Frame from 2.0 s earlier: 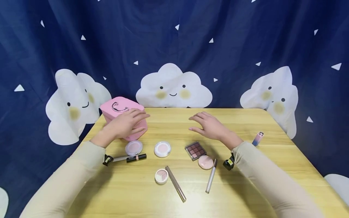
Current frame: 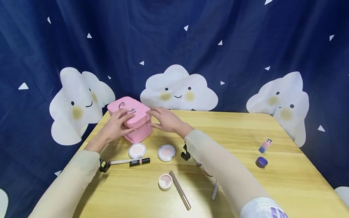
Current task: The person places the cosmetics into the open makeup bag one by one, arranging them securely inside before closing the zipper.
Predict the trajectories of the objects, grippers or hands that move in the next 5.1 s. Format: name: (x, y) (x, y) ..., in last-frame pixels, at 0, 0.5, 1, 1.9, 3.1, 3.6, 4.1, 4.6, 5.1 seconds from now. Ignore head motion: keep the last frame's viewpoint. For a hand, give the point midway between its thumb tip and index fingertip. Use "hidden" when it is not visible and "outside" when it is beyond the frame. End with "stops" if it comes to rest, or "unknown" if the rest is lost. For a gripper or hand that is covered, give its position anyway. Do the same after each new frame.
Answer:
pink makeup bag: (130, 119) (132, 119) (135, 118) (154, 118) (177, 121) (187, 123) (199, 123) (210, 125) (217, 128)
left hand: (132, 123) (131, 122) (134, 121) (150, 122) (171, 125) (181, 126) (193, 128) (204, 130) (211, 135)
right hand: (147, 119) (138, 121) (142, 120) (158, 121) (182, 125) (193, 128) (205, 129) (217, 131) (225, 136)

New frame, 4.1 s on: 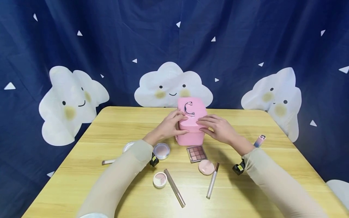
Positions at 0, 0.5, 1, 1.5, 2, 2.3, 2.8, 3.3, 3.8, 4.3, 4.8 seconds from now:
pink makeup bag: (191, 121) (202, 123) (209, 126) (209, 126) (209, 127) (210, 127) (211, 127) (211, 127) (211, 127) (210, 128) (205, 128)
left hand: (187, 126) (198, 127) (204, 132) (205, 133) (206, 131) (208, 129) (207, 117) (209, 114) (207, 136) (200, 140) (189, 141)
right hand: (199, 127) (210, 129) (218, 133) (214, 135) (211, 131) (212, 130) (217, 129) (210, 124) (215, 120) (221, 115) (224, 114)

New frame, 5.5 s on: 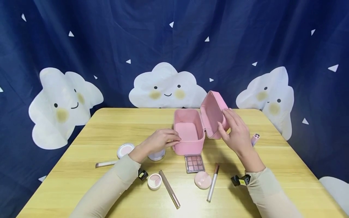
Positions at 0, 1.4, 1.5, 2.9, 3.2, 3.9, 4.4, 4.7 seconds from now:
round clear blush compact: (157, 154) (157, 153) (157, 153) (175, 126) (183, 122) (192, 121) (193, 125) (192, 128)
left hand: (178, 143) (161, 154) (160, 156) (176, 128) (183, 123) (193, 123) (191, 127) (190, 128)

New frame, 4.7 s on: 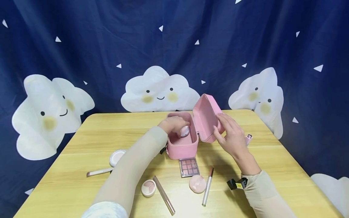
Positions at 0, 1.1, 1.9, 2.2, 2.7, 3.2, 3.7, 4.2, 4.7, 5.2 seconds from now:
round clear blush compact: (117, 157) (117, 157) (117, 157) (117, 157) (117, 157) (117, 157) (120, 157) (121, 153) (124, 151) (124, 152)
white-handled makeup brush: (100, 172) (100, 172) (100, 172) (100, 172) (100, 172) (100, 172) (101, 170) (107, 165) hidden hidden
left hand: (183, 131) (185, 124) (163, 127) (154, 132) (134, 145) (125, 155) (125, 158) (125, 154) stops

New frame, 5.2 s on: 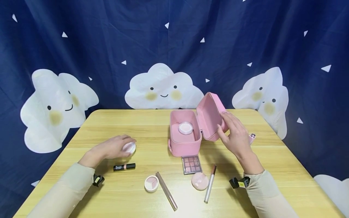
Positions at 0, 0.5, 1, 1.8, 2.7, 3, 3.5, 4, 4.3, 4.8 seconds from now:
round clear blush compact: (129, 148) (128, 147) (132, 139) (132, 131) (133, 131) (133, 131) (133, 130) (134, 132) (135, 136) (134, 139)
black lipstick tube: (124, 167) (124, 167) (124, 167) (125, 161) (128, 142) (128, 142) (128, 142) (128, 142) (128, 144) (127, 151)
white-handled makeup brush: hidden hidden (122, 151) (129, 141) (131, 140) (131, 141) (132, 139) (132, 139) (129, 143) hidden
left hand: (131, 148) (131, 147) (136, 140) (134, 131) (135, 131) (134, 131) (135, 130) (136, 132) (138, 137) (138, 139)

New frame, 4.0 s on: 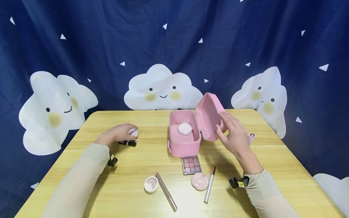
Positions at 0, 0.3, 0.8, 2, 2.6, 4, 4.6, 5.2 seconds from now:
round clear blush compact: (133, 133) (134, 137) (134, 140) (122, 140) (124, 142) (164, 123) (186, 126) (187, 126)
black lipstick tube: (128, 143) (127, 145) (127, 152) stops
white-handled makeup brush: (131, 140) (129, 144) hidden (114, 153) stops
left hand: (135, 133) (137, 138) (137, 140) (124, 141) (125, 142) (167, 123) (187, 127) (188, 128)

